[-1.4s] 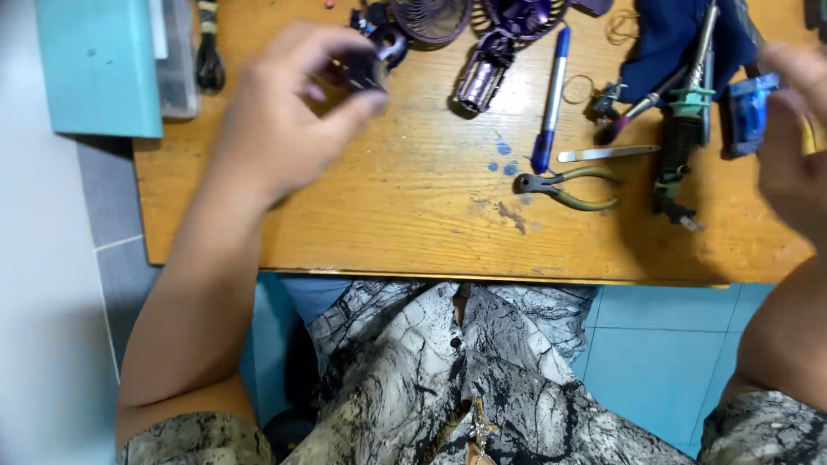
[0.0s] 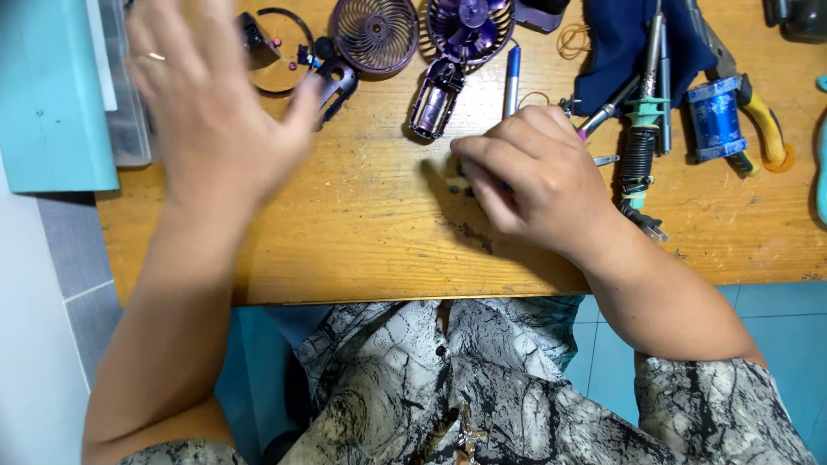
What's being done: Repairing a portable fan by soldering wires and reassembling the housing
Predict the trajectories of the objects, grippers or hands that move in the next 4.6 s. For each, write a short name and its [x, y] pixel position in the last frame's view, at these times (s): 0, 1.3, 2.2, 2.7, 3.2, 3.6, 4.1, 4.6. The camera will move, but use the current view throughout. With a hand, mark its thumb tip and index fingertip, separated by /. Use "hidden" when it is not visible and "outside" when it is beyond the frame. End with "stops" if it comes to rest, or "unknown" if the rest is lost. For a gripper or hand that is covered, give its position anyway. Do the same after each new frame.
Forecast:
purple fan rear housing with handle: [455, 54] [450, 118] [453, 158] [445, 164] [443, 163] [438, 165] [441, 168] [445, 175]
purple fan propeller: [470, 15] [448, 96] [478, 133] hidden hidden hidden [466, 162] [470, 173]
left hand: [321, 80]/outside [485, 236]/[450, 201] [463, 125]/[472, 42] [478, 158]/[478, 75] [474, 144]/[478, 74] [469, 131]/[481, 89] [468, 127]/[484, 102] [472, 127]/[483, 98]
right hand: [473, 161]/[460, 146] [449, 131]/[464, 64] [462, 167]/[485, 94] [459, 184]/[473, 131] [461, 181]/[467, 130] [462, 177]/[461, 127] [459, 170]/[461, 127] [466, 172]/[459, 131]

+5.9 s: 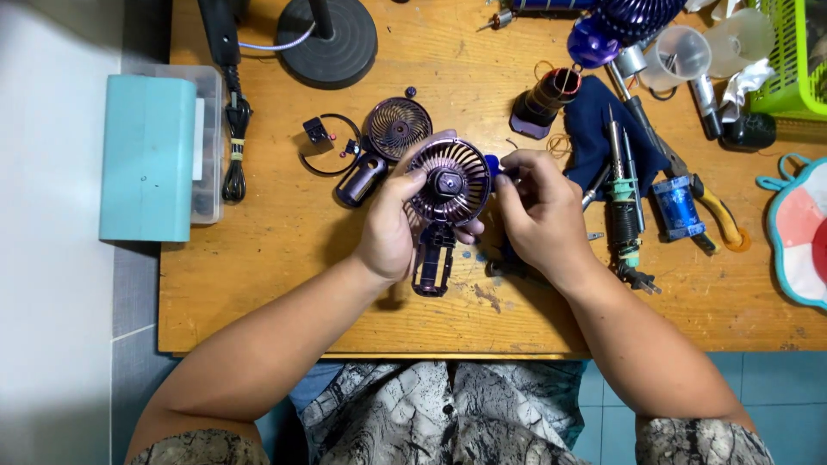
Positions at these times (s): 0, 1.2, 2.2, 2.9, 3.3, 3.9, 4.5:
purple fan rear housing with handle: [445, 207] [450, 209] [453, 209] [463, 235] [468, 240] stops
purple fan propeller: [494, 167] [452, 147] stops
blue and silver marker pen: [530, 182] [530, 182] [539, 137] [545, 161] stops
left hand: [419, 175]/[451, 135] [450, 179]/[460, 149] [454, 182]/[460, 157] [459, 186]/[471, 165] [463, 209]/[473, 173] [463, 232]/[466, 201] [464, 226]/[465, 207]
right hand: [502, 178]/[500, 164] [488, 202]/[488, 163] [512, 185]/[510, 162] [471, 226]/[472, 192] [472, 228]/[469, 199] [474, 226]/[472, 201] [478, 223]/[476, 200]

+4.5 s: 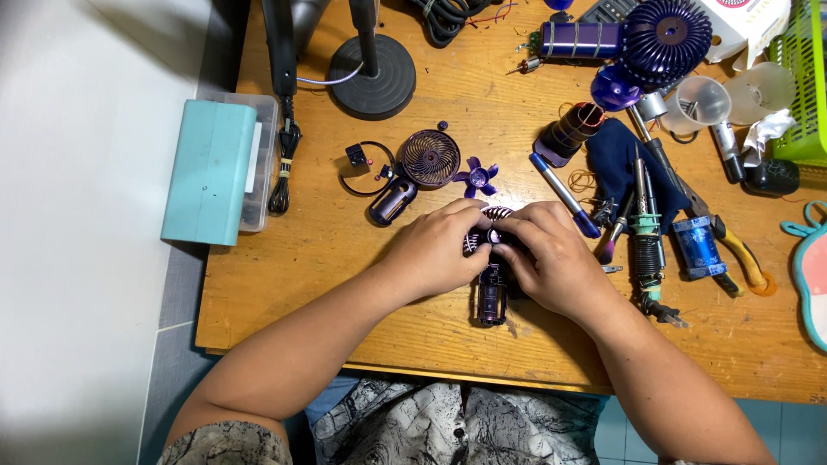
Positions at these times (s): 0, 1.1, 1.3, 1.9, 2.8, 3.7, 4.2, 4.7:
left hand: [484, 250]/[486, 232] [485, 245]/[487, 233] [486, 244]/[487, 231] [492, 246]/[497, 227] [477, 133]/[480, 139] [500, 253]/[504, 218] [486, 253]/[486, 229] [490, 255]/[490, 231]
right hand: [498, 248]/[496, 226] [498, 243]/[498, 227] [498, 244]/[498, 227] [507, 237]/[505, 225] [522, 236]/[520, 226] [504, 252]/[508, 241] [502, 258]/[501, 239] [502, 257]/[498, 237]

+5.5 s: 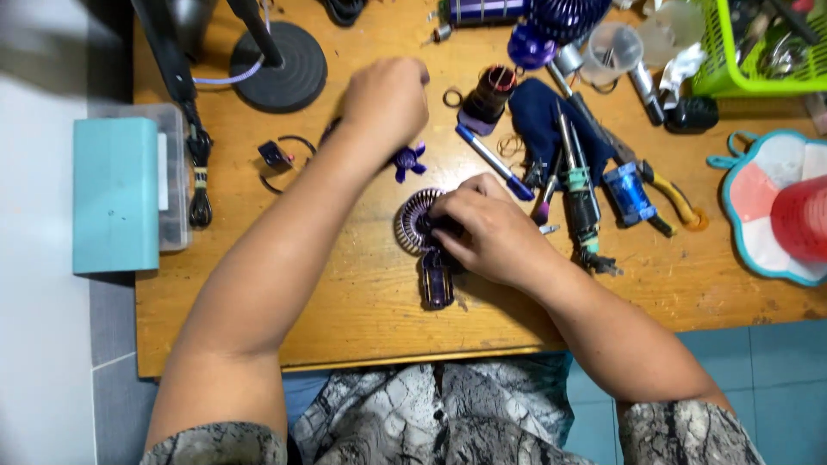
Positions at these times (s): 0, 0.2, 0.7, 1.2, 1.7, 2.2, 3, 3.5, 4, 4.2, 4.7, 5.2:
small black rubber ring: [452, 97] [452, 98] [416, 166] [375, 244] hidden hidden hidden hidden hidden hidden hidden hidden
left hand: [409, 91]/[421, 91] [454, 101]/[451, 73] [439, 133]/[432, 135] [371, 241]/[368, 232] [432, 247]/[434, 201] [425, 244]/[420, 221] [418, 239]/[418, 221] [424, 236]/[419, 218] [421, 240]/[417, 225] [422, 238]/[416, 226] [426, 232]/[418, 224] [427, 232]/[418, 224]

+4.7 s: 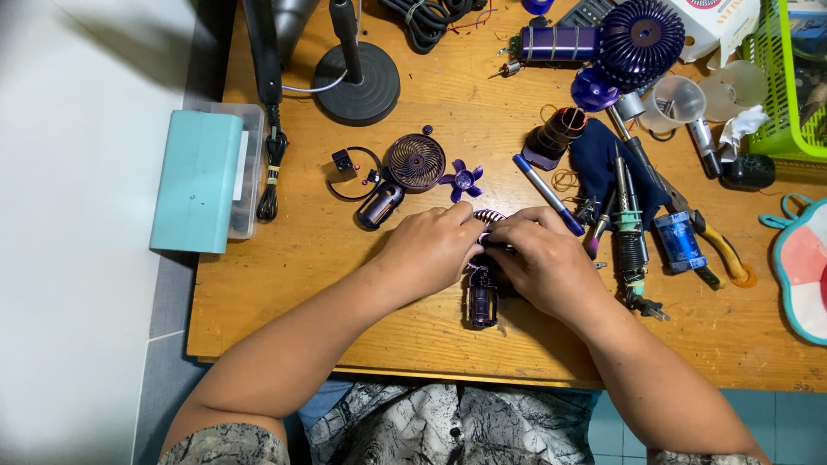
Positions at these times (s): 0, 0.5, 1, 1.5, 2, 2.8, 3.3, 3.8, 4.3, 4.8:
left hand: [475, 248]/[468, 240] [476, 248]/[468, 240] [477, 248]/[470, 238] [478, 247]/[470, 238] [479, 247]/[470, 236] [479, 248]/[472, 237] [479, 248]/[470, 237] [478, 246]/[474, 237] [426, 219]/[436, 204] [420, 225]/[424, 226]
right hand: [492, 252]/[492, 241] [493, 255]/[489, 242] [492, 256]/[490, 241] [492, 253]/[490, 240] [492, 252]/[491, 241] [493, 253]/[492, 241] [493, 252]/[491, 242] [492, 251]/[488, 235] [489, 256]/[488, 221] [488, 256]/[487, 221]

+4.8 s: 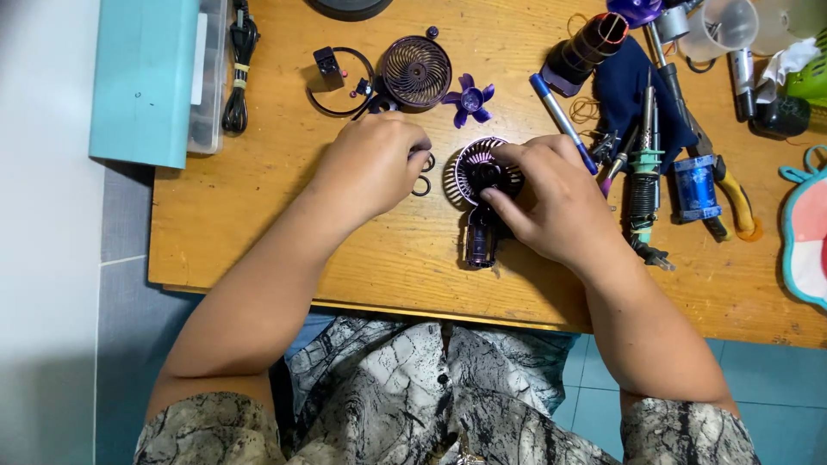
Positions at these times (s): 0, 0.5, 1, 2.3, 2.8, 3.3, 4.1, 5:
left hand: [418, 153]/[423, 155] [487, 188]/[487, 157] [480, 189]/[481, 163] [478, 191]/[478, 168] [480, 190]/[479, 168] [476, 193]/[474, 170] [478, 190]/[478, 172] [482, 188]/[479, 175]
right hand: [493, 193]/[496, 151] [494, 192]/[500, 153] [498, 194]/[498, 150] [499, 195]/[499, 167] [497, 192]/[496, 167] [495, 195]/[496, 171] [499, 194]/[500, 175] [498, 195]/[502, 161]

